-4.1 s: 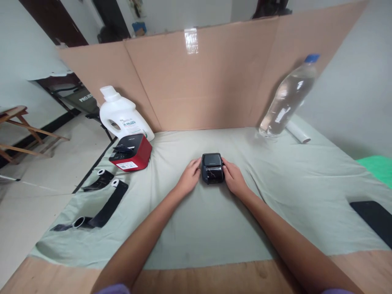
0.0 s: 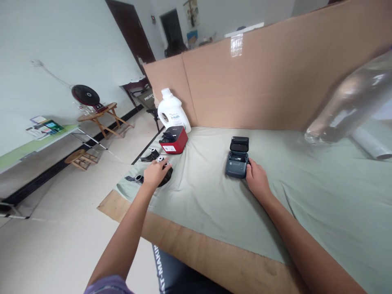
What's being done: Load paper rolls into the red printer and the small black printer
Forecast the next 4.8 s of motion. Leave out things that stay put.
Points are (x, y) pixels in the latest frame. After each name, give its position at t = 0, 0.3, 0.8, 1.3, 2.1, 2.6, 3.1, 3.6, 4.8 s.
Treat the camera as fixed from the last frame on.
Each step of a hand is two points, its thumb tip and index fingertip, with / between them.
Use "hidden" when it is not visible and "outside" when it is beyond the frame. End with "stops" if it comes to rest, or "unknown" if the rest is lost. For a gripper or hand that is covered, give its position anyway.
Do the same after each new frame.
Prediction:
black paper roll with white core: (161, 160) (161, 160) (155, 149) (226, 148) (236, 155) (237, 154) (236, 154) (238, 156) hidden
left hand: (169, 164)/(166, 159) (150, 159)/(148, 158) (158, 152)/(159, 146) (228, 151)/(231, 144) (237, 170)/(232, 166) (237, 171)/(233, 168) (238, 171)/(234, 168) (238, 172)/(235, 169) (234, 173)/(234, 172)
right hand: (248, 165)/(246, 159) (248, 165)/(247, 159) (248, 165)/(246, 159) (234, 146)/(227, 143) (244, 158)/(239, 153) (245, 157)/(237, 150) (246, 157)/(234, 147) (244, 156)/(236, 150) (242, 158)/(241, 149)

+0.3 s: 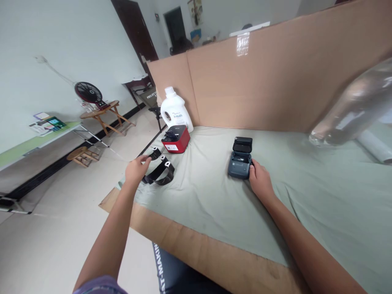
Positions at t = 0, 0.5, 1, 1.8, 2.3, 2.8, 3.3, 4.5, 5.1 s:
black paper roll with white core: (164, 160) (158, 148) (231, 148) (240, 155) (240, 154) (240, 154) (241, 156) hidden hidden
left hand: (152, 157)/(151, 156) (161, 150)/(162, 145) (233, 151)/(235, 144) (241, 170)/(235, 166) (240, 172)/(236, 169) (241, 172)/(237, 169) (242, 172)/(238, 169) (238, 173)/(238, 172) (236, 159)/(234, 152)
right hand: (252, 166)/(250, 159) (252, 166)/(249, 160) (239, 147)/(232, 143) (247, 159)/(242, 154) (248, 158)/(240, 150) (249, 158)/(237, 147) (247, 157)/(239, 151) (245, 158)/(244, 150) (247, 162)/(246, 151)

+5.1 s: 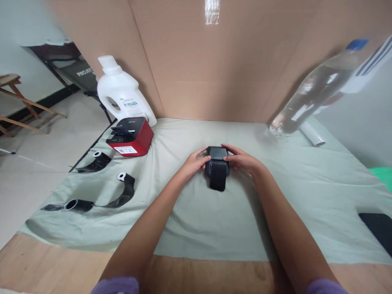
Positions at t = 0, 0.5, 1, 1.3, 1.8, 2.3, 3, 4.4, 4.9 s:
small black printer: (217, 163) (217, 163) (217, 165) (253, 153) (296, 153) (295, 151) (305, 154) (301, 155) (301, 155)
red printer with black lid: (130, 136) (130, 136) (130, 136) (130, 136) (130, 136) (130, 136) (130, 136) (138, 135) (222, 157)
left hand: (212, 157)/(208, 148) (210, 155)/(207, 150) (212, 158)/(210, 153) (248, 147)/(246, 146) (289, 143)/(286, 144) (289, 147)/(279, 138) (302, 159)/(300, 147) (123, 133)/(128, 126) (205, 159)/(204, 144)
right hand: (224, 159)/(221, 146) (223, 157)/(221, 145) (231, 166)/(224, 154) (269, 154)/(263, 142) (319, 148)/(304, 145) (321, 144)/(303, 142) (329, 148)/(309, 147) (133, 153)/(149, 127) (217, 178)/(239, 149)

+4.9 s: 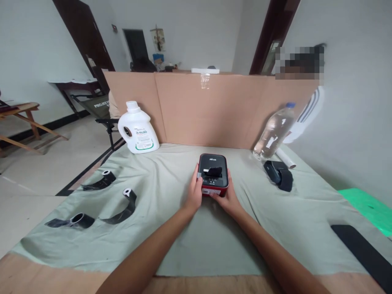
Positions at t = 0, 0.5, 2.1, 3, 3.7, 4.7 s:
paper roll with white end and dark tail: hidden hidden hidden (211, 178) (209, 173) (135, 160)
left hand: (200, 175)/(199, 164) (198, 181)/(196, 168) (198, 182)/(199, 184) (198, 183)/(199, 182) (199, 184)/(200, 179) unknown
right hand: (210, 192)/(226, 168) (210, 197)/(226, 173) (210, 197)/(225, 172) (210, 198)/(223, 173) (212, 177)/(210, 177) (135, 159)/(136, 159)

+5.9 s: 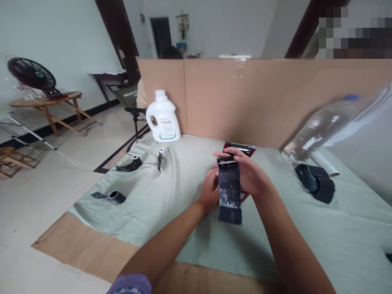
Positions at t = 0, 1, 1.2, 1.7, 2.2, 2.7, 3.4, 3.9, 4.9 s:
black paper roll with streaked tail: (227, 163) (233, 166) (233, 167) (235, 172) (237, 177) (237, 178) hidden hidden hidden
right hand: (231, 156)/(220, 151) (229, 167)/(228, 166) (230, 166)/(229, 166) (229, 163)/(233, 170) (256, 150)/(251, 146) (251, 157)/(252, 149) (248, 174)/(242, 159) (248, 173)/(241, 163) (264, 166)/(249, 165)

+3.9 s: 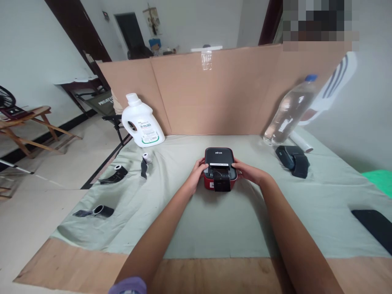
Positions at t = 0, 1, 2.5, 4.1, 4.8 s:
small black printer: (291, 159) (291, 159) hidden (291, 160) (217, 171)
red printer with black lid: (219, 169) (220, 168) (161, 146) (148, 150) (148, 150)
paper roll with white end and dark tail: (146, 158) (144, 158) hidden (136, 176) (136, 176)
left hand: (207, 164)/(206, 158) (146, 160)/(145, 155) (147, 143)/(152, 144) (217, 198)/(218, 184) (215, 200)/(209, 178)
right hand: (231, 164)/(225, 155) (245, 154)/(233, 155) (163, 159)/(165, 139) (278, 155)/(290, 146) (207, 168)/(218, 160)

